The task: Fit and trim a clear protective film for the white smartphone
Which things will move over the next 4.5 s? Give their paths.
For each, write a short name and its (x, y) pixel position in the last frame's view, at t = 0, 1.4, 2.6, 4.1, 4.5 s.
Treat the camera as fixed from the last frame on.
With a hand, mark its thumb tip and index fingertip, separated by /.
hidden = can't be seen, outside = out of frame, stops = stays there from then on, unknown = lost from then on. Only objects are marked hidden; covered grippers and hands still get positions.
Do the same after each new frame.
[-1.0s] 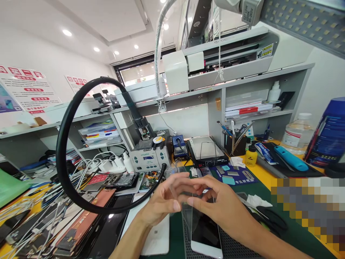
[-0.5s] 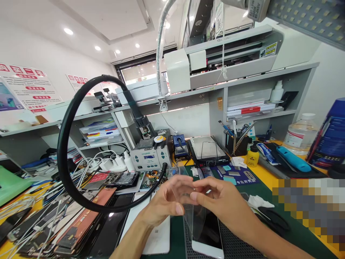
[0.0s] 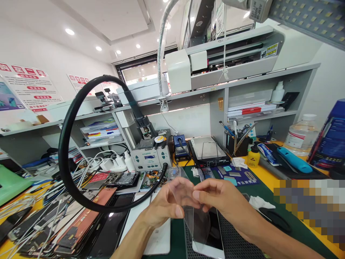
clear protective film: (189, 203) (190, 202) (199, 190) (194, 184) (194, 182)
left hand: (183, 216)/(195, 187) (173, 207)/(190, 184) (178, 197)/(191, 177) (183, 206)/(193, 180) (183, 205)/(193, 180)
right hand: (192, 191)/(192, 195) (200, 185)/(200, 193) (203, 177)/(204, 177) (203, 175)/(204, 173) (203, 175)/(205, 172)

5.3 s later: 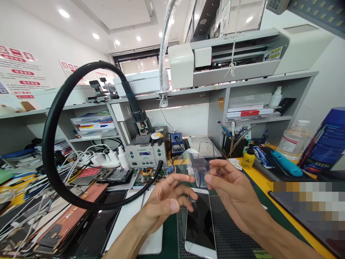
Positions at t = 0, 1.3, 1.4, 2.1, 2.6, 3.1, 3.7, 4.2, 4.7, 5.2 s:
clear protective film: (193, 180) (182, 185) (181, 187) (170, 194) (170, 194) (177, 187) (190, 191) (194, 184) (189, 191) (190, 187)
left hand: (181, 207)/(192, 180) (184, 194)/(185, 175) (185, 194)/(186, 174) (153, 179)/(181, 172) (155, 185)/(184, 175) (170, 175)/(187, 173) (187, 187)/(197, 182) (182, 178)/(189, 176) (184, 180)/(194, 177) (175, 175)/(190, 174)
right hand: (207, 173)/(211, 164) (194, 195)/(187, 186) (193, 199)/(186, 192) (189, 222)/(181, 215) (188, 232)/(181, 213) (190, 220)/(180, 206) (196, 179)/(198, 186) (204, 172)/(205, 182) (194, 191)/(196, 193) (198, 177)/(199, 182)

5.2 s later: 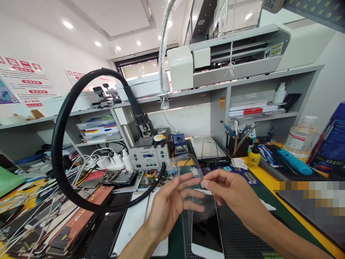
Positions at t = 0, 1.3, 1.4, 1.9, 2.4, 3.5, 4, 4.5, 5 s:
clear protective film: (194, 189) (191, 191) (190, 191) (191, 191) (190, 190) (189, 191) (187, 191) stops
left hand: (179, 177)/(194, 175) (177, 181)/(199, 180) (176, 180)/(199, 179) (178, 180)/(198, 179) (180, 179)/(198, 177) (171, 171)/(193, 168) stops
right hand: (201, 178)/(203, 183) (197, 183)/(198, 188) (198, 183)/(198, 187) (197, 183)/(198, 188) (197, 183)/(201, 189) (198, 184)/(201, 193) (196, 186)/(201, 197) (195, 185)/(197, 194) (195, 186)/(200, 196)

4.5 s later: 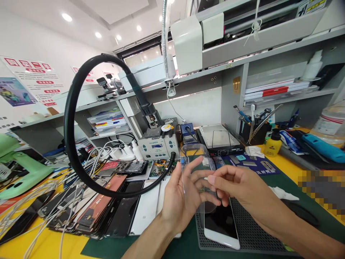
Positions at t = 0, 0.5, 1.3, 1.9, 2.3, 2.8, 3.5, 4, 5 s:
left hand: (181, 163)/(204, 160) (179, 162)/(205, 158) (182, 162)/(205, 157) (183, 161)/(204, 156) (183, 162)/(204, 157) (180, 160)/(202, 155) stops

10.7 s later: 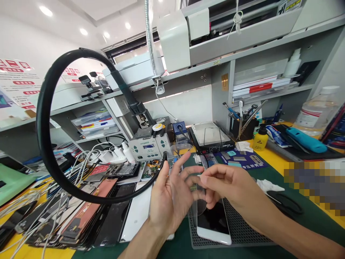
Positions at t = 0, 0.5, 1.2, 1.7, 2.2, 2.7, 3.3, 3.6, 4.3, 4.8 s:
left hand: (168, 160)/(192, 153) (168, 162)/(200, 162) (169, 161)/(199, 162) (170, 161)/(200, 162) (169, 162)/(200, 162) (170, 162)/(201, 162) (171, 162)/(201, 162) (172, 162)/(203, 162) (175, 163)/(206, 163) (176, 162)/(207, 162)

